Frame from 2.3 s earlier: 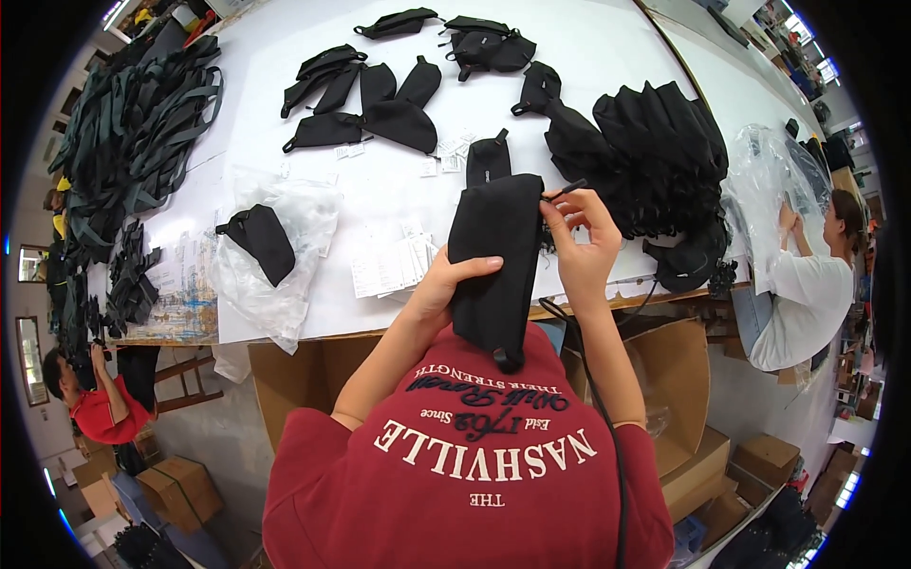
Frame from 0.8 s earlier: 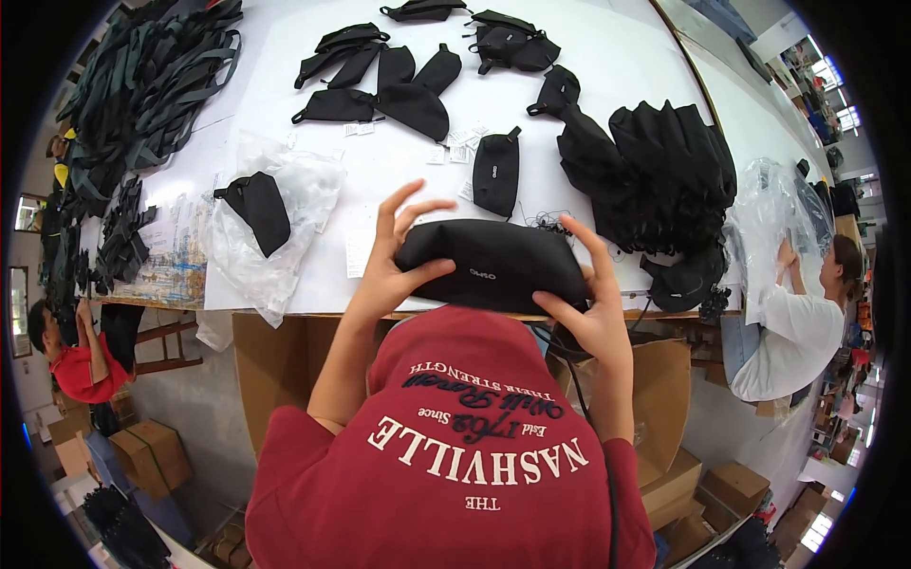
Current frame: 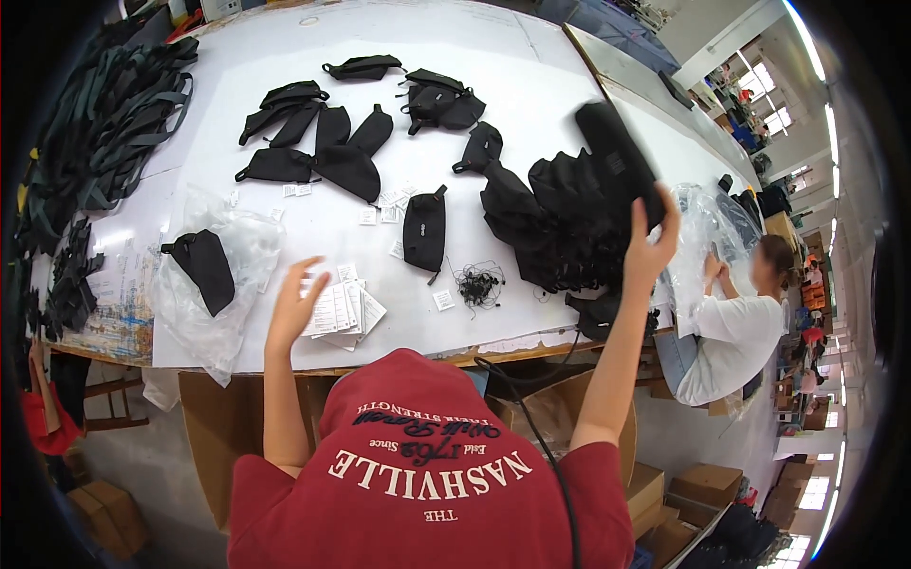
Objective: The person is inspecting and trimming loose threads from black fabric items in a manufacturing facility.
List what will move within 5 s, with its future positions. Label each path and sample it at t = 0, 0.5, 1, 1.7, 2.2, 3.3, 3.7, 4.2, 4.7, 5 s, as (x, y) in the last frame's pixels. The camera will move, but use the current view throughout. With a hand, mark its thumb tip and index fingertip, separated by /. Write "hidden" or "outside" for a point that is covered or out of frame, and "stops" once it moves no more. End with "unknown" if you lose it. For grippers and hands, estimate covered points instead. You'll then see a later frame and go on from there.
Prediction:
black zippered pouch: (619, 159) (562, 191) hidden hidden hidden hidden hidden hidden hidden hidden
black and white hang tag: hidden (320, 307) (320, 310) (410, 278) (398, 283) (394, 299) (403, 301) (406, 306) (418, 309) (426, 314)
thin black tag string: hidden hidden hidden (503, 243) (476, 282) (521, 279) (511, 307) (496, 303) (487, 306) (458, 318)
left hand: (330, 288)/(325, 268) (313, 308)/(283, 293) (313, 313)/(303, 302) (427, 292)/(410, 274) (412, 290)/(402, 280) (408, 297)/(400, 290) (415, 304)/(407, 297) (418, 310)/(408, 298) (432, 317)/(423, 307) (440, 316)/(437, 304)
right hand: (632, 205)/(653, 185) (543, 236)/(542, 227) (446, 259)/(455, 258) (505, 243)/(509, 243) (482, 285)/(487, 281) (520, 269)/(522, 269) (525, 293)/(526, 292) (516, 308)/(514, 300) (483, 307)/(488, 307) (467, 314)/(470, 312)

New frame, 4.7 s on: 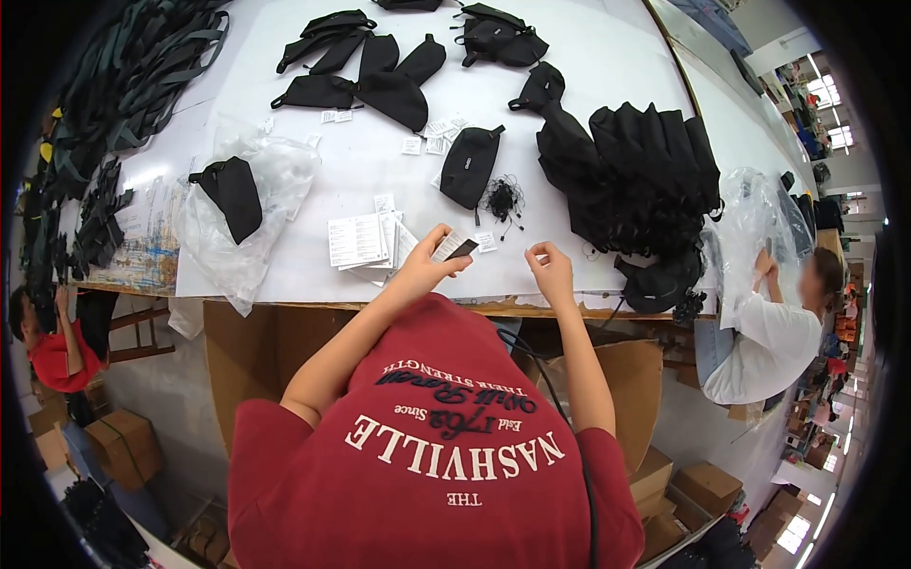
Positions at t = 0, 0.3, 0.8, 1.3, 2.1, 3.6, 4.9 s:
black zippered pouch: (468, 166) (468, 166) (468, 166) (468, 166) (468, 166) (446, 238) (446, 264)
black and white hang tag: (455, 249) (463, 256) (476, 260) (478, 267) (492, 223) (446, 272) (467, 304)
thin black tag string: (531, 256) (498, 265) (505, 247) (505, 253) (505, 208) (453, 264) (470, 292)
left hand: (470, 260)/(461, 247) (478, 261)/(476, 247) (481, 259)/(481, 250) (475, 261)/(477, 260) (494, 180)/(493, 178) (440, 266)/(439, 253) (457, 294)/(455, 295)
right hand: (526, 256)/(531, 257) (508, 262)/(512, 261) (506, 254)/(513, 253) (505, 258)/(509, 255) (504, 231)/(497, 236) (455, 272)/(456, 268) (476, 295)/(483, 275)

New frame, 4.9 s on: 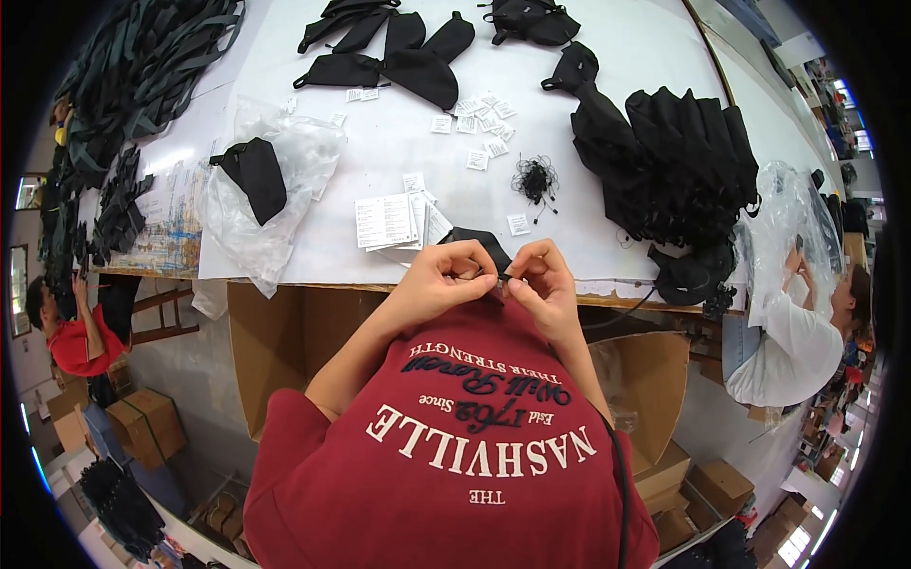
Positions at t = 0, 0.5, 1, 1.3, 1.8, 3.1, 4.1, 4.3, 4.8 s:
black zippered pouch: (477, 248) (477, 251) (476, 251) (472, 249) (489, 259) (471, 258) (474, 222) (460, 208) (450, 216)
black and white hang tag: (500, 292) (500, 292) (511, 305) (517, 311) (524, 320) (528, 304) (516, 247) (533, 231) (593, 193)
thin black tag string: (503, 279) (503, 277) (498, 285) (497, 283) hidden hidden hidden hidden (548, 217)
left hand: (489, 281)/(487, 282) (490, 282)/(486, 284) (489, 289)/(483, 291) (490, 295)/(487, 297) (491, 291)/(495, 278) (450, 275)/(456, 268) (467, 260)/(460, 249) (451, 247)/(444, 235) (442, 248)/(436, 237)
right hand: (509, 282)/(517, 262) (510, 284)/(519, 262) (504, 292)/(505, 272) (504, 280)/(500, 264) (495, 268)/(504, 262) (517, 232)/(533, 230) (507, 263)/(518, 227) (537, 232)/(547, 224) (604, 207)/(600, 202)

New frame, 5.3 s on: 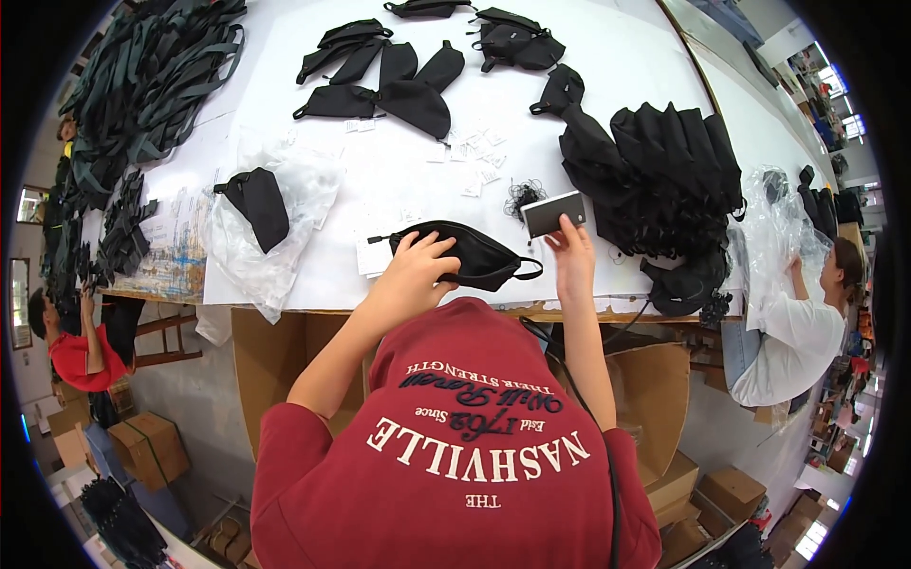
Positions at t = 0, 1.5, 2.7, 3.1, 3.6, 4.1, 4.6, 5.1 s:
black zippered pouch: (463, 255) (474, 222) (453, 221) (502, 268) (453, 221) (465, 216) (491, 268) (658, 111)
left hand: (452, 286)/(450, 273) (462, 257)/(425, 204) (449, 230)/(443, 203) (511, 268)/(513, 237) (444, 197)/(465, 200) (438, 204)/(452, 196) (437, 254)/(442, 230) (366, 236)/(342, 218)
right hand: (567, 218)/(556, 217) (490, 273)/(494, 260) (542, 283)/(533, 275) (549, 211)/(559, 195) (497, 290)/(495, 285) (500, 284)/(505, 233) (546, 268)/(539, 247) (672, 141)/(679, 117)

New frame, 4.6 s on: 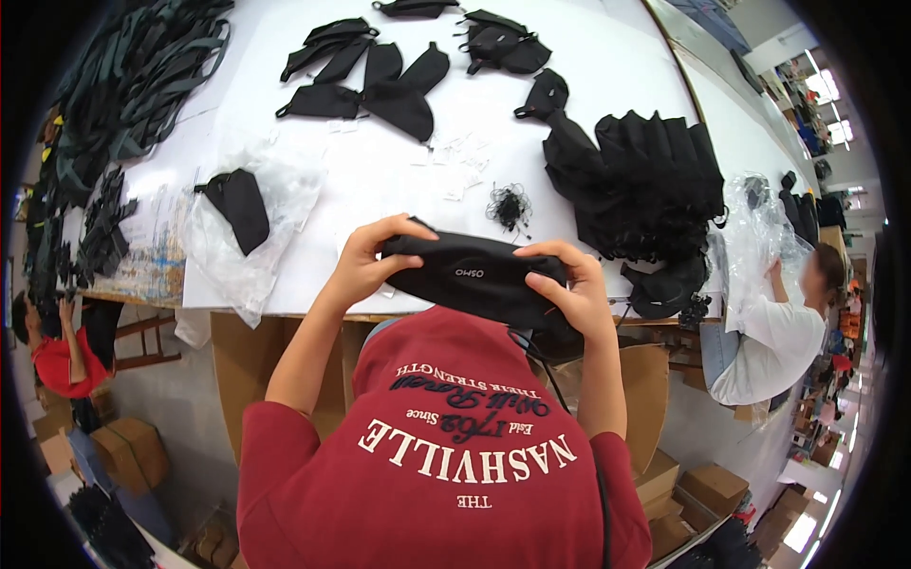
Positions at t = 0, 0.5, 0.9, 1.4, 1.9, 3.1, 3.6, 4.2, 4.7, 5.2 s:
black zippered pouch: (474, 276) (644, 122) (598, 157) (591, 151) (591, 151) hidden hidden hidden hidden hidden
black and white hang tag: hidden (365, 254) (365, 254) (359, 250) (358, 253) (425, 257) (444, 280) (448, 301) (485, 235) (466, 220)
thin black tag string: hidden hidden hidden (519, 235) (529, 259) (510, 251) (498, 253) (467, 275) (483, 209) (481, 213)
left hand: (421, 262)/(427, 238) (347, 241)/(323, 222) (361, 252)/(326, 237) (354, 247)/(331, 228) (351, 252)/(339, 242) (438, 267)/(434, 250) (458, 278)/(454, 273) (456, 275)/(457, 278) (476, 203)/(473, 202) (419, 110)/(411, 94)
right hand: (530, 278)/(523, 256) (657, 153)/(665, 129) (589, 159)/(599, 132) (522, 235)/(530, 234) (544, 286)/(548, 282) (517, 254)/(519, 256) (479, 275)/(481, 267) (470, 279)/(475, 274) (480, 227)/(479, 230) (485, 219)/(482, 223)

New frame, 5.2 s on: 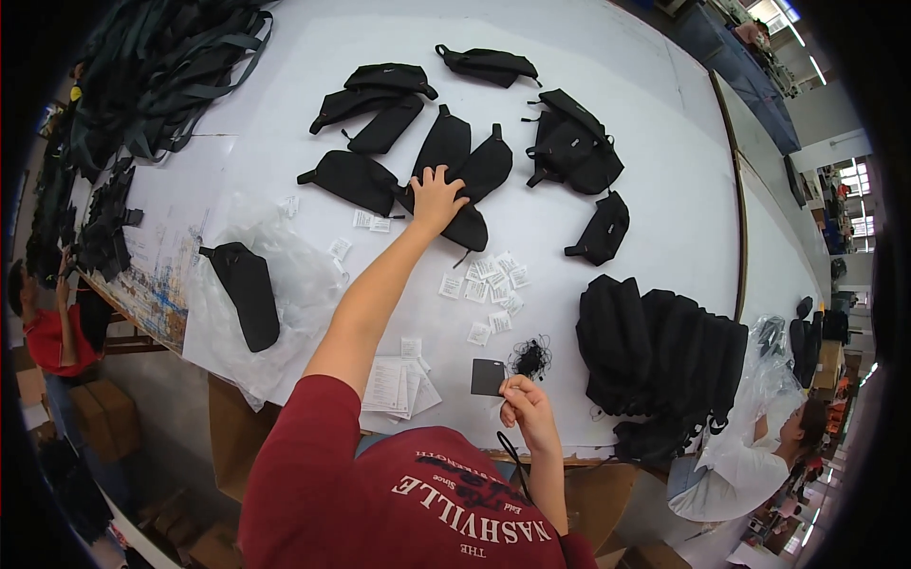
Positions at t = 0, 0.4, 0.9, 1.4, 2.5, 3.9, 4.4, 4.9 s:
black zippered pouch: (453, 219) (517, 344) (479, 369) (464, 424) hidden (446, 477) (437, 480) (441, 495)
black zippered pouch: (443, 147) (445, 314) (444, 331) stops
black zippered pouch: (485, 165) (513, 247) (490, 284) stops
black and white hang tag: (488, 377) (518, 403) (518, 444) hidden (480, 481) (529, 512) (531, 511) hidden
thin black tag string: (505, 381) (524, 423) (536, 439) (474, 438) (471, 494) (519, 529) (527, 531) hidden
left hand: (466, 203)/(461, 181) (476, 314)/(486, 308) (493, 418)/(503, 410) (455, 440)/(459, 429) (459, 497)/(458, 493) (430, 468)/(438, 453) (421, 475)/(416, 456) (419, 517)/(414, 501)
right hand: (508, 389)/(503, 391) (532, 417)/(527, 418) (531, 447)/(530, 447) (475, 446)/(478, 439) (478, 498)/(484, 486) (543, 536)/(558, 523) (555, 537)/(569, 527) (469, 495)/(457, 466)

